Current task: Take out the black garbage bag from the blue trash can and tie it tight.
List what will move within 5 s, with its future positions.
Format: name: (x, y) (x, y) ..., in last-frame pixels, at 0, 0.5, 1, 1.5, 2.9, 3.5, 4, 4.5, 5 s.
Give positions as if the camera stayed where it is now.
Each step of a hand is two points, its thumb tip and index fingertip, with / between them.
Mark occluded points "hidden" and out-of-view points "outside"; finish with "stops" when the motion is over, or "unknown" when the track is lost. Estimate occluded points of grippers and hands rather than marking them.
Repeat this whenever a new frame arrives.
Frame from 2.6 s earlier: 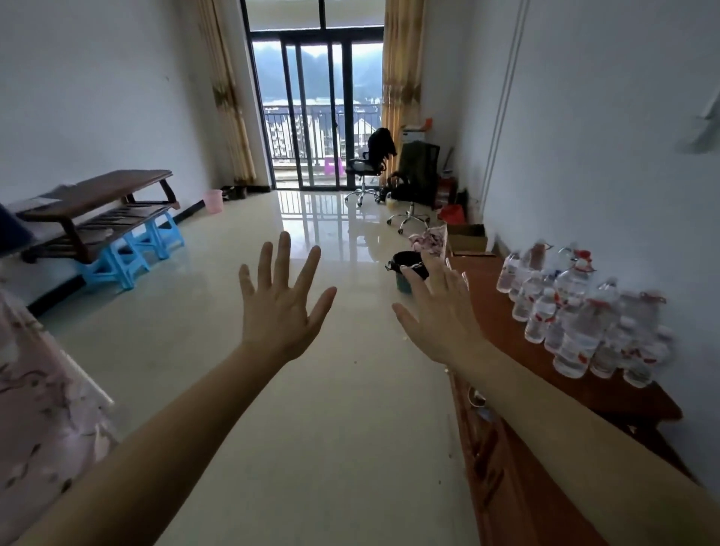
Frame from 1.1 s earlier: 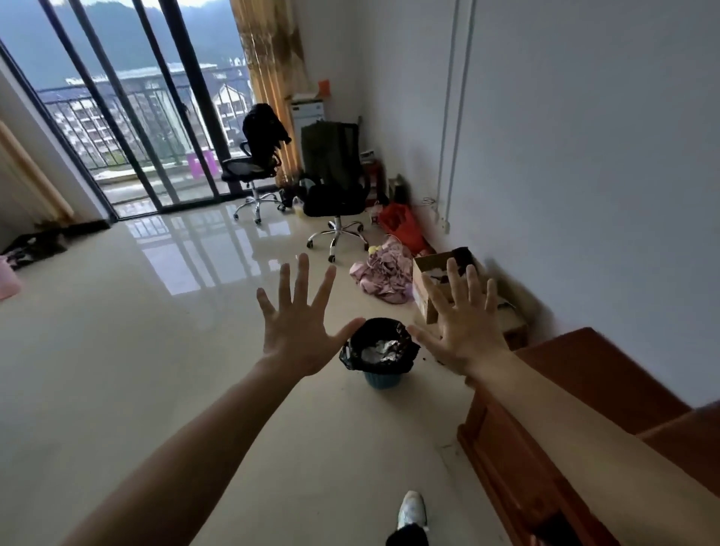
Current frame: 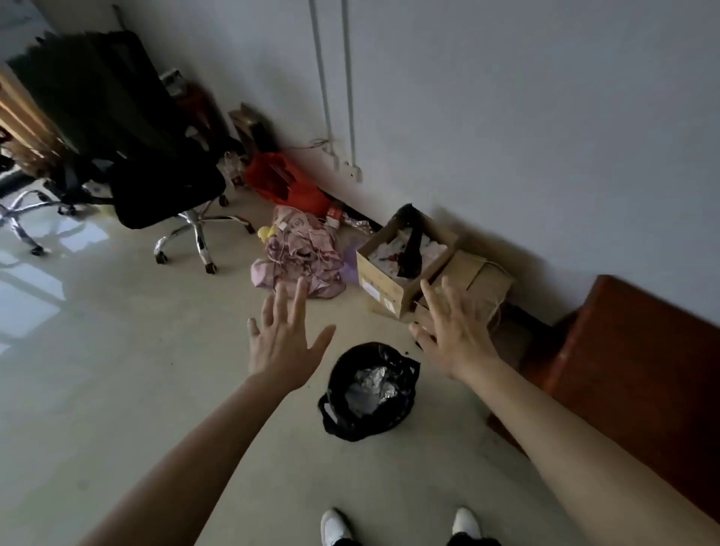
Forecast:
black garbage bag with handles: (369, 391) (369, 391) (369, 390) (375, 397) (339, 394) (280, 463) outside (248, 529) (275, 496)
left hand: (335, 322)/(301, 275) (347, 405)/(330, 400) (331, 406)/(336, 410) (367, 389)/(367, 384) (263, 392)/(260, 383) (187, 458)/(192, 457) (160, 532)/(174, 529) (178, 530)/(183, 530) (219, 475)/(222, 473)
right hand: (413, 320)/(429, 276) (400, 403)/(414, 382) (393, 399)/(400, 398) (382, 416)/(400, 410) (395, 357)/(392, 350) (337, 407)/(327, 423) (317, 491)/(329, 485) (294, 495)/(298, 495) (299, 449)/(308, 442)

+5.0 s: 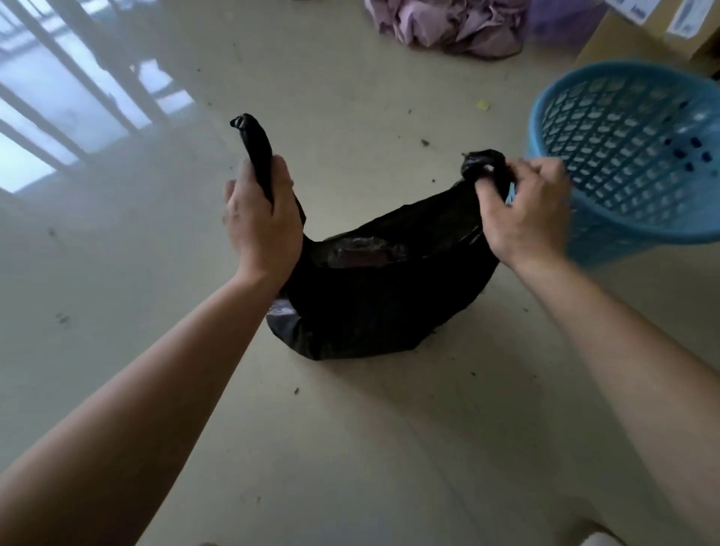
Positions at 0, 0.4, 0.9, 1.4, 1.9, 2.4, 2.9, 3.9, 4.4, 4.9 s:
black garbage bag with handles: (377, 287) (378, 277) (376, 286) (368, 284) (379, 297) (371, 298) (373, 314) (367, 289) (376, 299) (385, 308)
left hand: (270, 161)/(276, 175) (294, 132)/(273, 129) (330, 234)/(249, 177) (328, 201)/(321, 199) (338, 199)/(331, 210) (343, 223)/(329, 211) (346, 230)/(360, 244) (332, 223)/(338, 209) (352, 231)/(358, 226) (322, 235)/(312, 222)
right hand: (480, 176)/(492, 181) (480, 135)/(472, 150) (457, 207)/(504, 141) (414, 211)/(424, 214) (392, 221)/(410, 237) (400, 221)/(409, 237) (374, 271)/(383, 255) (385, 273)/(385, 268) (391, 241)/(387, 246) (376, 277)/(368, 276)

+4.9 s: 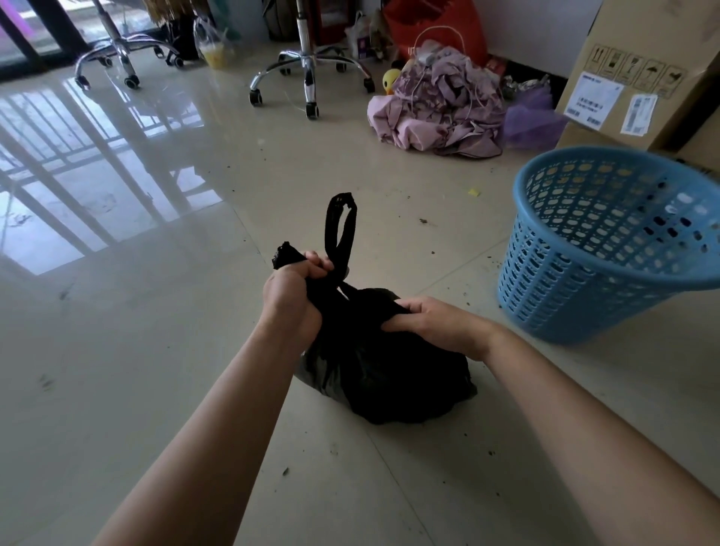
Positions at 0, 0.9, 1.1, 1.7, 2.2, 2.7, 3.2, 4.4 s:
black garbage bag with handles: (388, 358) (395, 348) (400, 352) (407, 351) (391, 344) (393, 352) (392, 357) (403, 365)
left hand: (324, 281)/(315, 266) (261, 303)/(265, 319) (278, 266)/(315, 283) (376, 303)/(360, 276) (353, 306)/(359, 315) (360, 320)/(360, 332) (362, 323)/(365, 339) (347, 274)/(349, 275)
right hand: (379, 322)/(370, 324) (513, 303)/(513, 298) (515, 260)/(490, 269) (458, 301)/(470, 319) (414, 293)/(426, 296) (429, 320)/(435, 317) (421, 312)/(420, 316) (401, 263)/(405, 282)

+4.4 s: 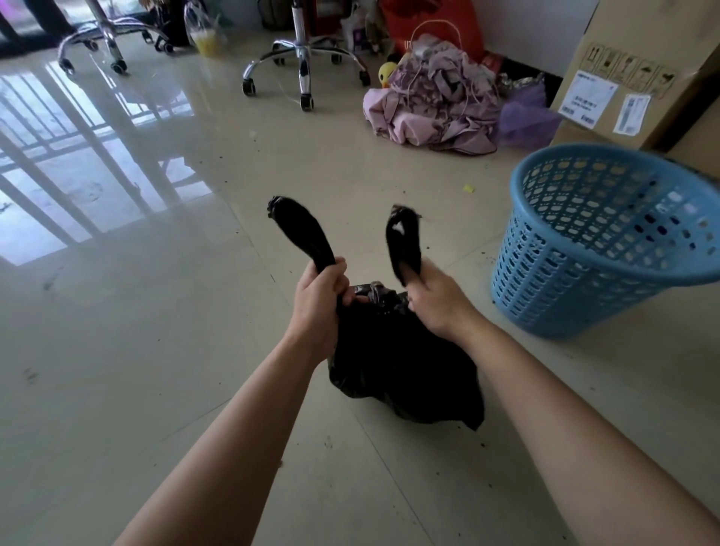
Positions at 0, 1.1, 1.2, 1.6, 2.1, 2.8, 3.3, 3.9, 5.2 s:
black garbage bag with handles: (399, 358) (386, 368) (386, 372) (389, 369) (402, 372) (379, 349) (380, 352) (387, 357) (380, 375)
left hand: (344, 267)/(346, 267) (354, 317)/(361, 298) (366, 317)/(369, 317) (356, 285)/(369, 301) (359, 282)/(389, 287) (337, 281)/(333, 301) (362, 321)/(330, 301) (340, 303)/(319, 289) (348, 306)/(332, 294)
right hand: (399, 256)/(401, 275) (393, 300)/(391, 309) (385, 305)/(381, 309) (397, 275)/(393, 278) (416, 225)/(404, 246) (421, 260)/(421, 281) (393, 321)/(371, 288) (396, 316)/(388, 309) (378, 314)/(369, 309)

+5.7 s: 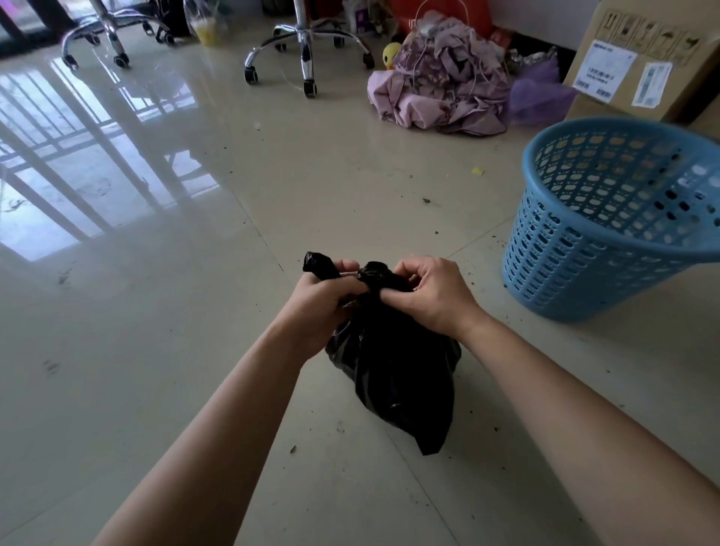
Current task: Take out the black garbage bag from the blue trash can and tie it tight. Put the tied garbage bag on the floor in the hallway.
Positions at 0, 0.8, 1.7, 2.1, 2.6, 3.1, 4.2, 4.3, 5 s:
black garbage bag with handles: (396, 358) (396, 348) (396, 343) (381, 321) outside hidden hidden hidden hidden
left hand: (367, 284)/(360, 269) (371, 297)/(362, 289) (341, 310)/(342, 308) (336, 330)/(340, 294) outside unknown
right hand: (381, 292)/(394, 292) (391, 284)/(383, 280) (436, 310)/(436, 306) (419, 306)/(415, 296) outside unknown

